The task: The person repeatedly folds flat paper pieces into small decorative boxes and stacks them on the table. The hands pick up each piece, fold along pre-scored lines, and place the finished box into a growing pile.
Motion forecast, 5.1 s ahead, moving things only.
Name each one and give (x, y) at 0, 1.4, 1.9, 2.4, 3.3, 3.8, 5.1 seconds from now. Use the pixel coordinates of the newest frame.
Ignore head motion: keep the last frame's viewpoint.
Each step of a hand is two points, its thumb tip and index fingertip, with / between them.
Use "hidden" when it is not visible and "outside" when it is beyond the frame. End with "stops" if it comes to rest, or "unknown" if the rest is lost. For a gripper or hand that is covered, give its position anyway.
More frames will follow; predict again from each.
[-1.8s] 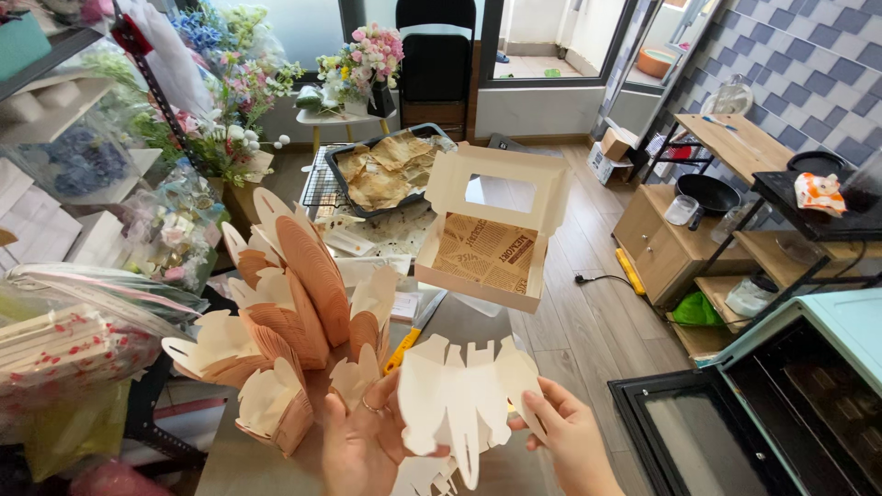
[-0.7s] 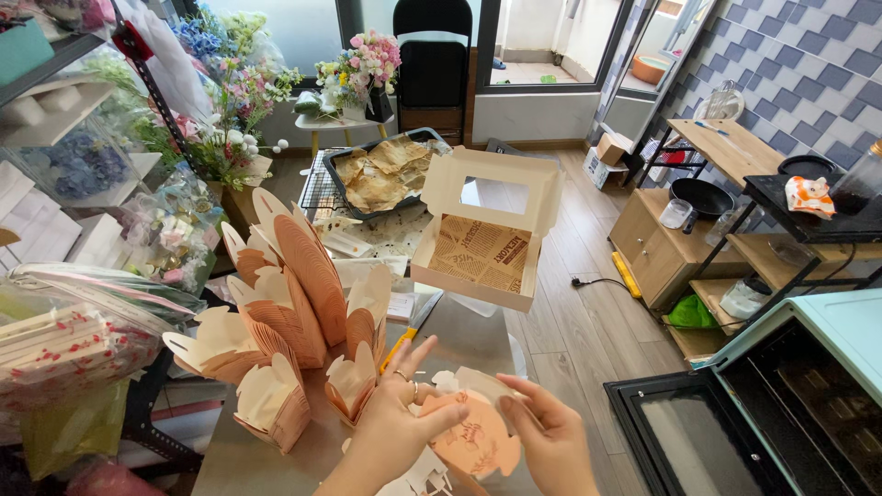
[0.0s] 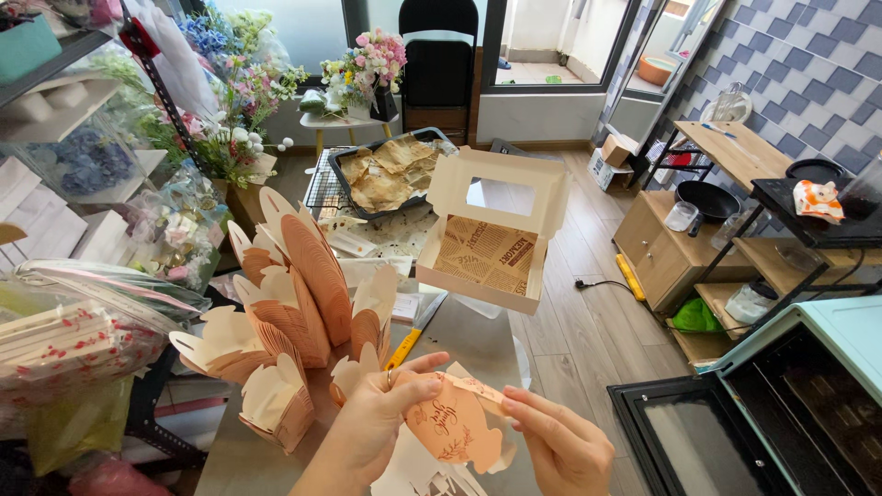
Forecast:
peach paper favor box: (455, 420) (453, 443) (453, 440) (447, 425) (455, 422) (422, 395) (370, 393)
left hand: (433, 385)/(438, 398) (454, 427)/(434, 394) (453, 425)/(447, 414) (482, 452)/(444, 390) (471, 441)/(447, 393) (376, 411)/(377, 388) (380, 426)/(356, 393)
right hand: (521, 416)/(509, 402) (470, 419)/(489, 417) (472, 411)/(470, 405) (477, 409)/(474, 410) (464, 425)/(459, 410) (411, 425)/(415, 356) (385, 412)/(364, 373)

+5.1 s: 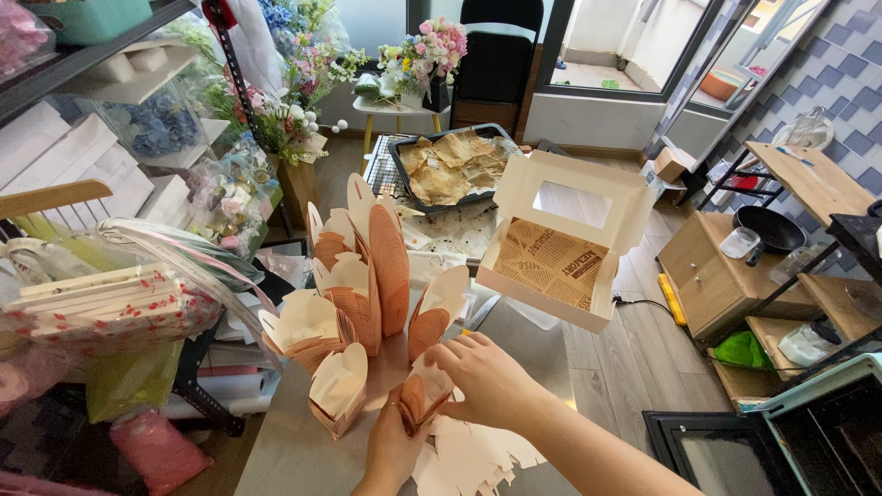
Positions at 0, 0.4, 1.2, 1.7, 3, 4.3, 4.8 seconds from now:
peach paper favor box: hidden hidden (475, 432) (502, 429) (521, 423) (486, 403) (491, 385)
left hand: (428, 424)/(405, 386) (426, 424)/(401, 377) (414, 440)/(390, 418) (489, 438)/(481, 431) (511, 438)/(514, 428) (497, 419)/(499, 402) (491, 411)/(499, 400)
right hand: (449, 414)/(431, 372) (456, 409)/(461, 416) (506, 444)/(532, 400) (544, 405)/(545, 382) (543, 420)/(537, 398) (547, 402)/(549, 395) (554, 417)/(565, 411)

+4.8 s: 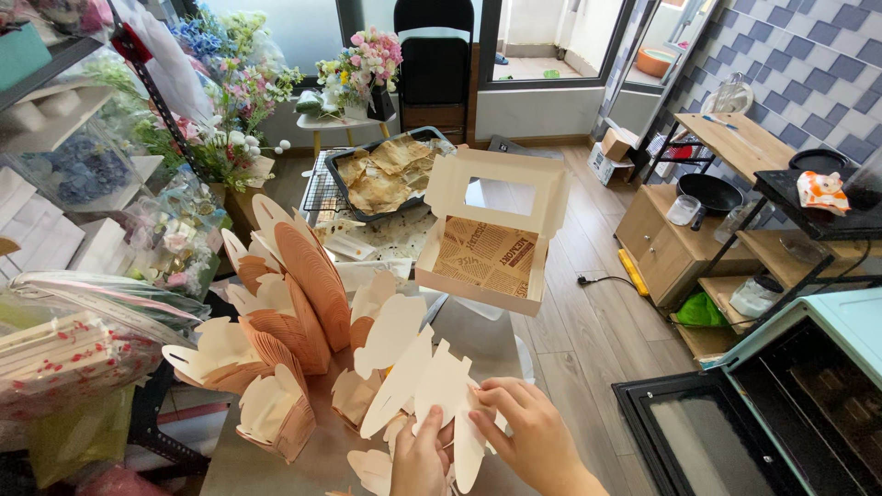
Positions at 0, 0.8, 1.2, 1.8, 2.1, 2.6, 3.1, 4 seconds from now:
peach paper favor box: (425, 383) (450, 411) (447, 426) (458, 448) (444, 415) (468, 424) (466, 416) (463, 423)
left hand: (431, 409)/(443, 396) (376, 429)/(435, 404) (417, 411)/(432, 401) (436, 417)/(450, 410) (375, 400)/(391, 385) (447, 463)/(460, 383) (437, 384)/(451, 385) (451, 396)/(457, 379)
right hand: (479, 405)/(489, 396) (471, 386)/(471, 373) (459, 392)/(469, 375) (448, 404)/(443, 385) (498, 395)/(518, 347) (507, 402)/(497, 383) (513, 408)/(506, 386) (493, 415)/(490, 391)

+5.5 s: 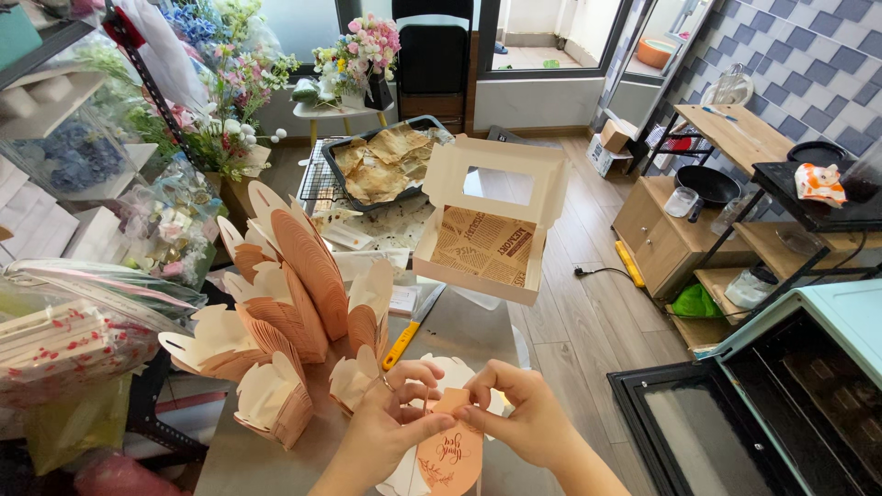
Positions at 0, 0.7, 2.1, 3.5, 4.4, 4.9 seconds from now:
peach paper favor box: (449, 441) (445, 421) (400, 422) (360, 378) stops
peach paper favor box: hidden hidden hidden (429, 418) (456, 419) (487, 448)
left hand: (450, 422)/(434, 386) (456, 413)/(436, 393) (356, 418)/(361, 403) (422, 453)/(412, 441) (455, 391)/(459, 390) (459, 431)/(476, 411)
right hand: (464, 413)/(488, 408) (461, 393)/(451, 378) (404, 438)/(405, 367) (453, 414)/(470, 379) (482, 396)/(481, 354) (471, 399)/(462, 394)

